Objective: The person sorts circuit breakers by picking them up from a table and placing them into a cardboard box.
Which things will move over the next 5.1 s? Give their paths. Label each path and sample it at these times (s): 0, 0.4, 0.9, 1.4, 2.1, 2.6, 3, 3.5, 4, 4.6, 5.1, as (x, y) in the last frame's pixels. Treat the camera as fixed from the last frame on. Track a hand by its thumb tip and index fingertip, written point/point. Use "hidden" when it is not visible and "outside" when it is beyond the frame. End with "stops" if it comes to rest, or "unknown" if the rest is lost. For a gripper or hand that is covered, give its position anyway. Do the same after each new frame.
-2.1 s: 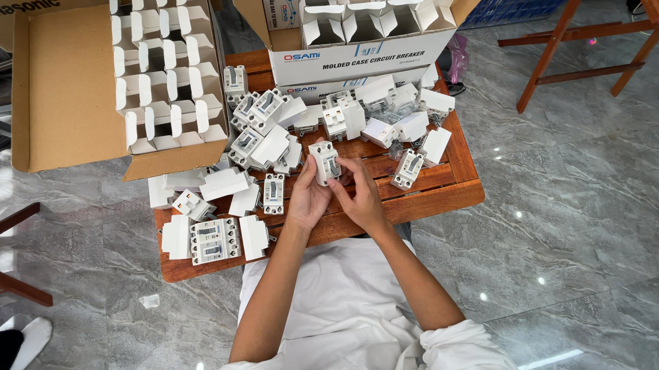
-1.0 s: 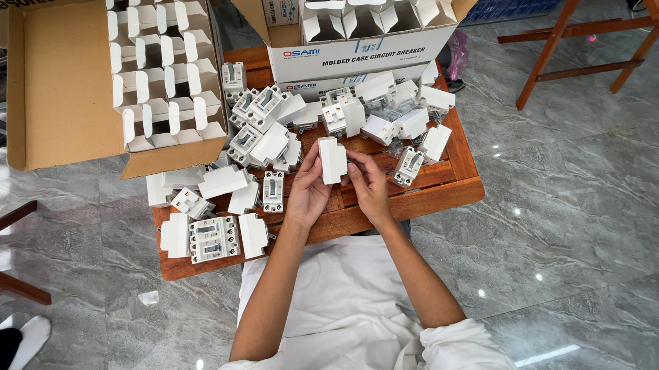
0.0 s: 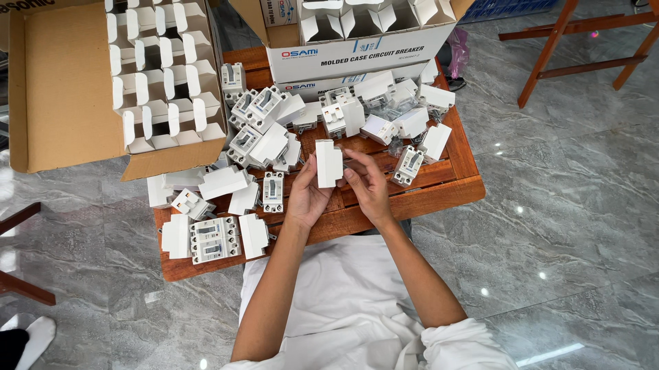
white circuit breaker: (328, 163) (333, 164) (337, 164) (336, 164) (335, 164) (338, 166) (337, 166) (340, 163) (344, 164) (345, 163) (341, 159)
left hand: (313, 155)/(325, 146) (317, 158)/(325, 147) (324, 160)/(331, 146) (323, 159)/(327, 148) (319, 158)/(324, 145) (322, 159)/(327, 145) (323, 160)/(333, 151) (327, 160)/(333, 145) (333, 164)/(337, 154) (332, 165)/(333, 158) (328, 165)/(325, 144)
right hand: (348, 169)/(347, 151) (355, 164)/(350, 146) (355, 161)/(345, 143) (354, 161)/(346, 142) (352, 163)/(344, 139) (353, 162)/(344, 147) (351, 167)/(344, 148) (356, 163)/(348, 144) (363, 161)/(349, 148) (363, 159)/(344, 148) (355, 165)/(346, 141)

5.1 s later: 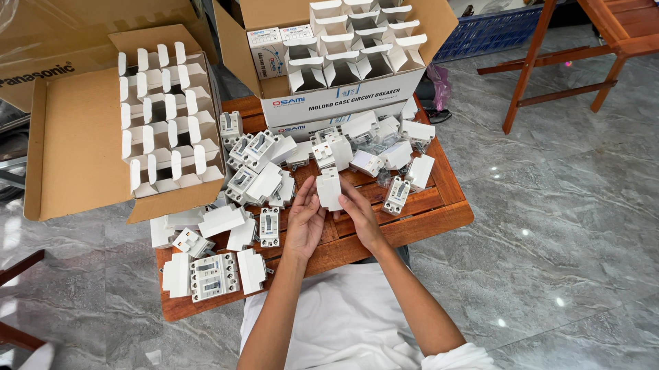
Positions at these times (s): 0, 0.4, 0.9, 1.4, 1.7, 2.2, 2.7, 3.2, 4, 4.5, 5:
left hand: (317, 196)/(313, 177) (310, 195)/(313, 179) (320, 196)/(319, 178) (321, 197)/(321, 179) (319, 199)/(319, 184) (323, 202)/(319, 186) (325, 199)/(327, 177) (324, 196)/(327, 178) (328, 198)/(324, 177) (327, 198)/(314, 173) (322, 185)/(309, 159)
right hand: (341, 194)/(332, 173) (338, 195)/(327, 186) (345, 190)/(335, 175) (332, 202)/(334, 172) (334, 198)/(332, 173) (335, 195)/(331, 176) (346, 189)/(349, 164) (350, 184)/(338, 174) (349, 180)/(333, 187) (344, 183)/(334, 172) (330, 203)/(332, 180)

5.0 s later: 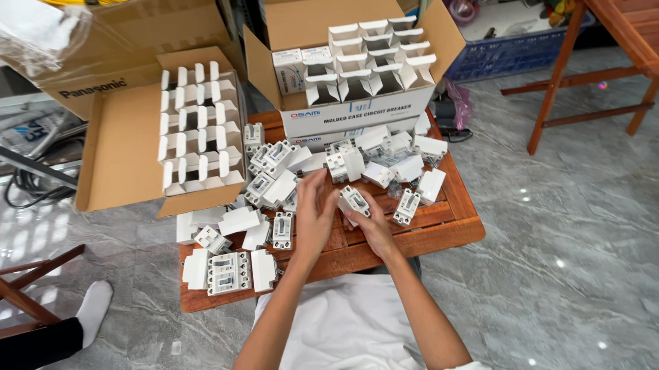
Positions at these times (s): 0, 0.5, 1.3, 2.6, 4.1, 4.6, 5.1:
white circuit breaker: (354, 203) (347, 200) (349, 203) (319, 214) (322, 226) stops
small white product box: (319, 70) (314, 71) (288, 155) (322, 228) (331, 226) stops
left hand: (337, 191)/(326, 167) (330, 61)/(315, 72) (275, 154)/(270, 135) (336, 243)/(308, 211) (348, 242)/(316, 211) (341, 239)/(318, 216) (339, 235)/(318, 219)
right hand: (345, 211)/(349, 189) (345, 202)/(344, 191) (351, 198)/(343, 195) (317, 226)/(332, 188) (345, 239)/(346, 225) (345, 235)/(344, 221) (368, 201)/(363, 190)

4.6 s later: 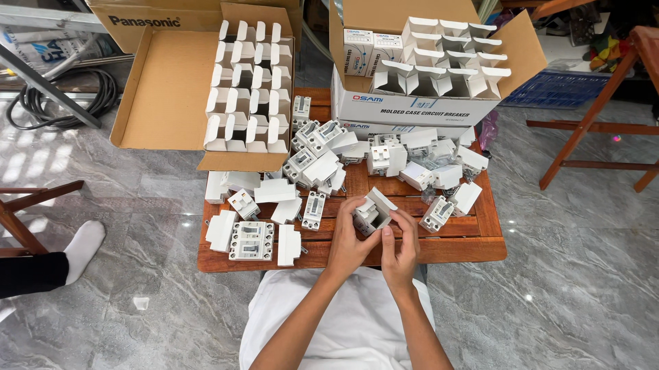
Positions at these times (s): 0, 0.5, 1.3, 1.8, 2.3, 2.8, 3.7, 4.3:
small clear bag of screws: hidden (431, 183) (420, 159) (402, 196) (387, 214) hidden hidden hidden
left hand: (382, 230)/(364, 202) (380, 226)/(362, 206) (381, 229)/(361, 206) (378, 229)/(362, 205) (380, 230)/(364, 206) (379, 231)/(367, 207) (373, 225)/(374, 211) (363, 219)/(366, 206)
right hand: (390, 227)/(391, 213) (420, 198)/(417, 186) (423, 160)/(428, 161) (406, 197)/(406, 191) (394, 213)/(388, 207) (395, 220)/(381, 212) (383, 223)/(376, 217) (379, 221)/(375, 214)

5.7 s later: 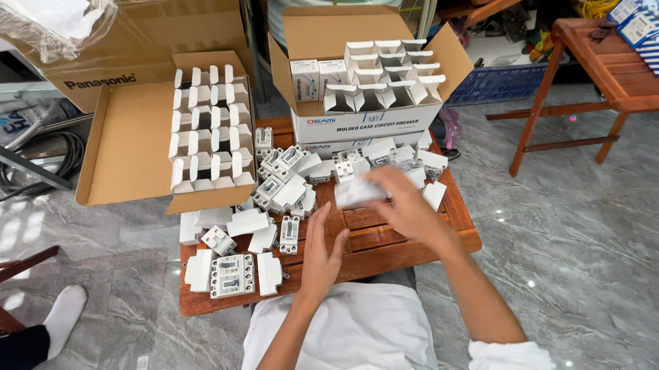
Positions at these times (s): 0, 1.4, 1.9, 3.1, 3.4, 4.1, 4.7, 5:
small white product box: (360, 191) (312, 95) stops
white circuit breaker: (345, 171) (345, 171) (349, 179) (339, 215) (341, 218) (344, 210) (337, 210) (338, 211)
left hand: (344, 232)/(330, 202) (337, 156)/(331, 125) (353, 232)/(353, 212) (347, 233)/(326, 209) (350, 234)/(332, 213) (332, 201)/(347, 195) (325, 207)/(332, 197) (326, 207)/(333, 197)
right hand: (367, 200)/(360, 178) (335, 98)/(336, 73) (347, 182)/(344, 163) (343, 199)/(343, 192) (350, 199)/(345, 197) (345, 225)/(354, 214) (344, 226)/(348, 211) (344, 226)/(348, 212)

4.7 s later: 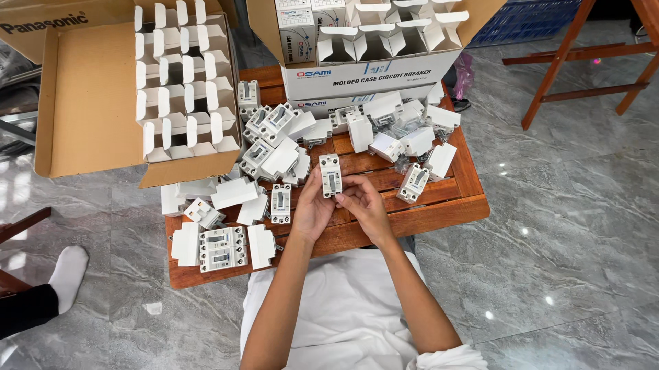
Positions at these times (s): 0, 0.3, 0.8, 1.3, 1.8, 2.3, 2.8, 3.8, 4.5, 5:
left hand: (317, 172)/(326, 160) (318, 172)/(327, 160) (318, 172)/(328, 160) (319, 171)/(327, 159) (319, 171)/(330, 160) (318, 169)/(334, 159) (330, 176)/(335, 158) (320, 176)/(326, 157) stops

